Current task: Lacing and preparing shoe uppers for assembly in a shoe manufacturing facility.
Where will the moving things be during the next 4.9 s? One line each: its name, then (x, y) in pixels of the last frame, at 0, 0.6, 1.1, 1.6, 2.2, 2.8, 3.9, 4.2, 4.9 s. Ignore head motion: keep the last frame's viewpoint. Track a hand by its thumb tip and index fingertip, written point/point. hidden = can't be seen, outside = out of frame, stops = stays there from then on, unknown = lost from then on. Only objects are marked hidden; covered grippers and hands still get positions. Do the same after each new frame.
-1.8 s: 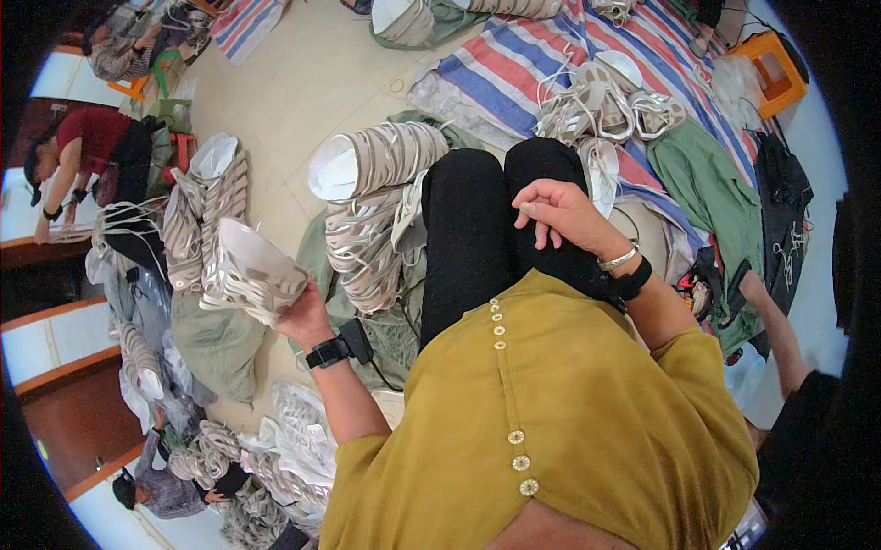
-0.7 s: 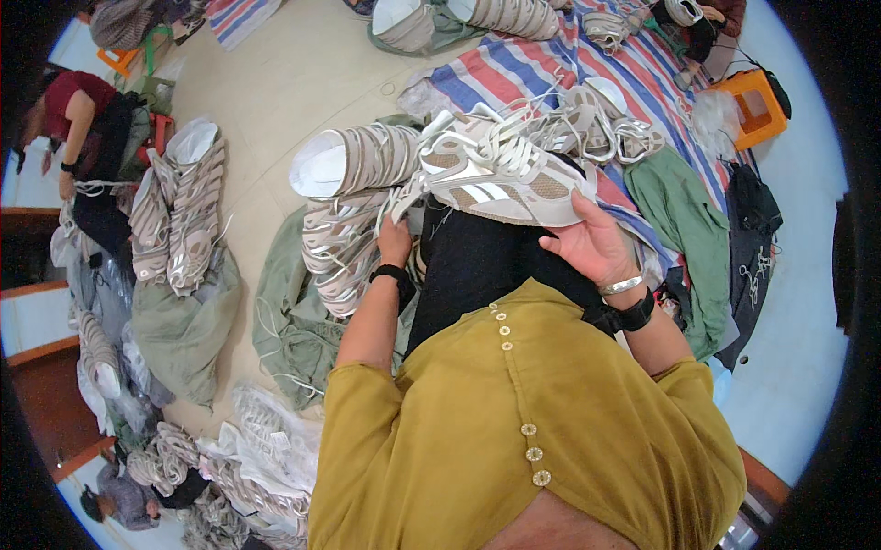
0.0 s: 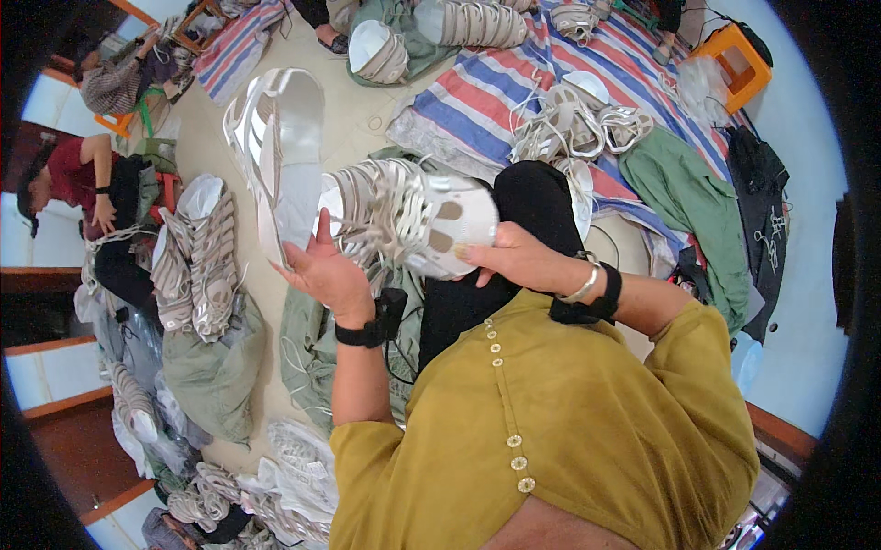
fully laced beige shoe upper: (431, 220) (387, 253) (388, 248) hidden hidden hidden hidden hidden hidden
partly laced beige shoe upper: (279, 162) (262, 185) (338, 190) (448, 221) (455, 236) (466, 244) (476, 248) (478, 248) (471, 243)
flat off-white shoelace: hidden hidden (296, 198) (433, 228) (446, 247) (460, 259) (467, 258) (472, 259) (450, 262)
left hand: (291, 236)/(277, 220) (243, 259)/(249, 232) (291, 258)/(280, 229) (440, 282)/(441, 256) (390, 240)/(389, 214) (414, 182)/(428, 178) (460, 228)/(441, 172) (457, 225)/(432, 174) (413, 273)/(409, 279)
right hand: (461, 252)/(447, 250) (420, 282)/(417, 289) (432, 311)/(419, 302) (510, 164)/(500, 149) (472, 207)/(460, 175) (462, 199)/(470, 174) (463, 204)/(465, 157) (458, 202)/(460, 160) (457, 196)/(458, 166)

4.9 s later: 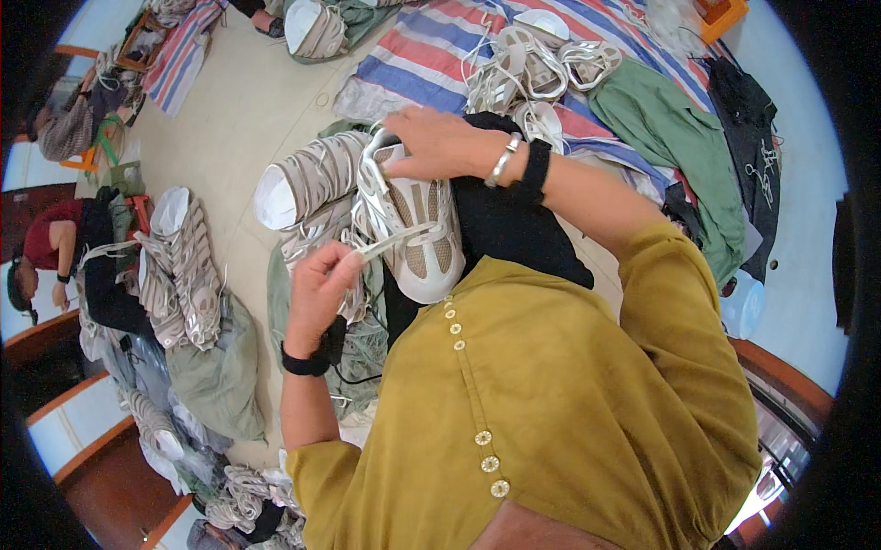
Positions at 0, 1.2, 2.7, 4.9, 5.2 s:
partly laced beige shoe upper: (412, 217) (389, 217) (410, 203) (408, 217) (408, 217)
flat off-white shoelace: (396, 239) (359, 71) outside (104, 119) (79, 108)
left hand: (358, 258)/(357, 264) (208, 238)/(217, 236) (438, 220)/(434, 207) unknown
right hand: (394, 167)/(394, 133) outside unknown

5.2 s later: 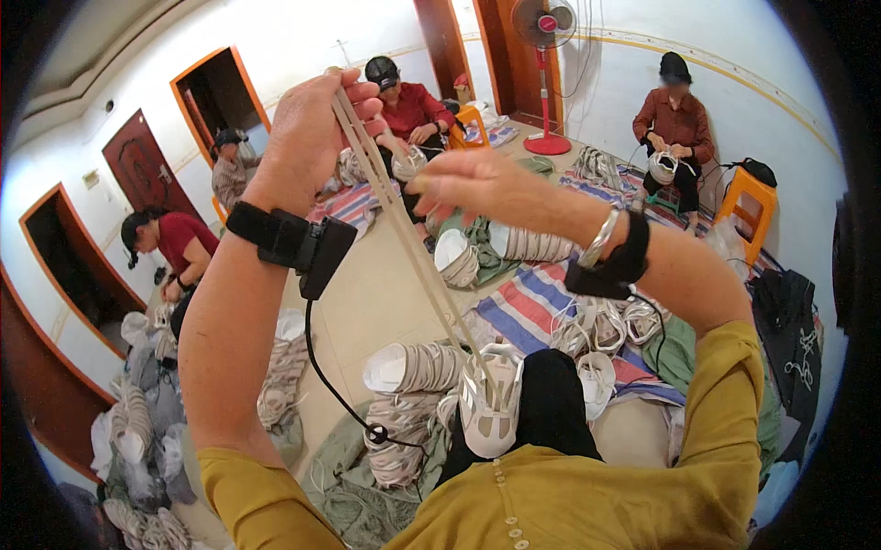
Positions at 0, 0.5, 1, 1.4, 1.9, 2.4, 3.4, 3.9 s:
flat off-white shoelace: (413, 247) (403, 227) (370, 196) (339, 213) (386, 160) (488, 197) (490, 219) hidden
left hand: (336, 69)/(359, 79) outside/(344, 3) outside outside outside outside/(489, 12) (479, 65)/(495, 94) (447, 90)/(464, 105)
right hand: (419, 186)/(422, 203) (391, 231)/(394, 240) (415, 282)/(406, 316) (411, 337)/(410, 362) outside outside (476, 47)/(461, 54) (429, 100)/(427, 86)

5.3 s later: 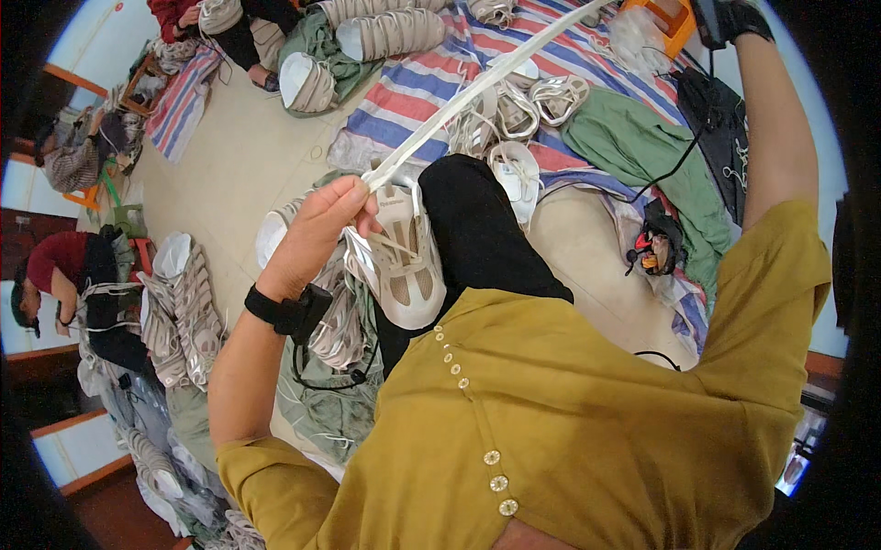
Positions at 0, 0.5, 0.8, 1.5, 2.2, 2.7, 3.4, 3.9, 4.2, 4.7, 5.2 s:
flat off-white shoelace: (461, 103) (442, 196) (454, 209) (439, 244) (436, 237) (431, 248) (458, 265) (418, 238) (410, 239) (420, 259) (426, 257)
left hand: (362, 185)/(373, 214) (408, 198)/(419, 218) (403, 262)/(375, 215) (420, 287)/(369, 236) (361, 268)/(350, 243) (402, 286)/(406, 276) (392, 245)/(391, 239) (334, 232)/(346, 231) (239, 270)/(245, 266) (178, 388)/(177, 386) (177, 428)/(176, 420)

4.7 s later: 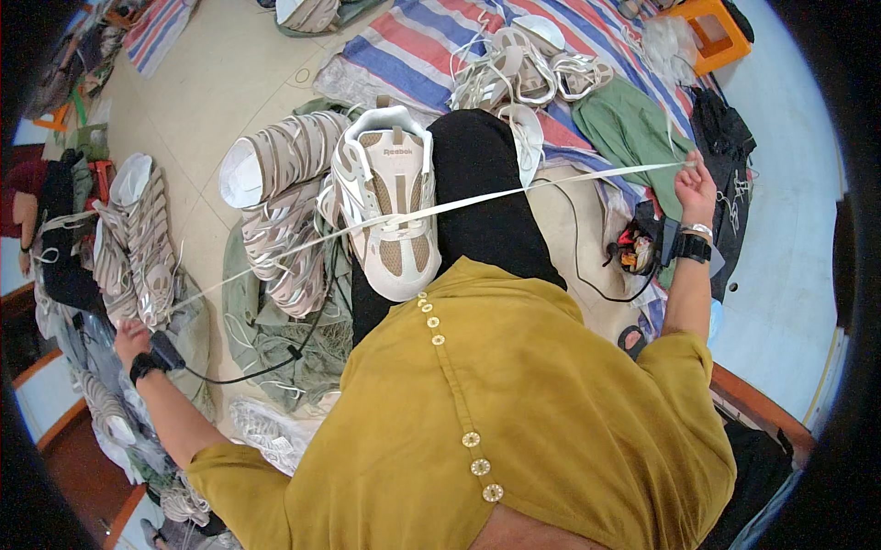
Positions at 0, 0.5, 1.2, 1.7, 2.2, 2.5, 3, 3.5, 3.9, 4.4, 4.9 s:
left hand: (129, 324)/(128, 322) (127, 367)/(126, 358) (351, 203)/(360, 212) (348, 223)/(353, 224) (364, 223)/(364, 234) (377, 214)/(361, 222) (370, 216)/(363, 234) (370, 216)/(363, 233) (362, 216)/(369, 186) (367, 227)/(368, 207) (384, 161)/(376, 172)
right hand: (698, 156)/(695, 149) (734, 221)/(730, 218) (471, 172)/(453, 141) (463, 199)/(450, 176) (462, 200)/(456, 191) (449, 209)/(444, 201) (445, 212)/(446, 213) (436, 217)/(441, 212) (434, 206)/(426, 192) (442, 214)/(431, 193) (447, 215)/(431, 198)

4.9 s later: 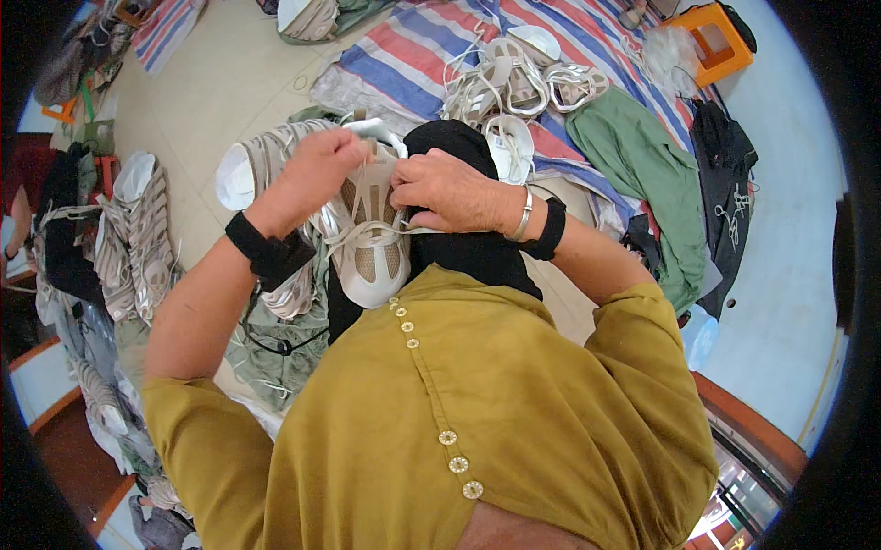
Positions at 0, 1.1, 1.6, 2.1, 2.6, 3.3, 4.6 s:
flat off-white shoelace: (372, 230) (363, 230) (378, 213) (380, 216) (391, 225) (392, 210) (385, 221)
left hand: (359, 172)/(351, 182) (334, 169)/(334, 176) (192, 174)/(198, 171) (172, 218)/(171, 210) (353, 235)/(347, 218) (346, 224)/(341, 233) (327, 212)/(322, 219)
right hand: (420, 225)/(403, 208) (406, 227)/(394, 212) (494, 164)/(482, 167) (595, 142)/(584, 133) (436, 284)/(438, 279) (483, 148)/(472, 149) (435, 232)/(444, 237)

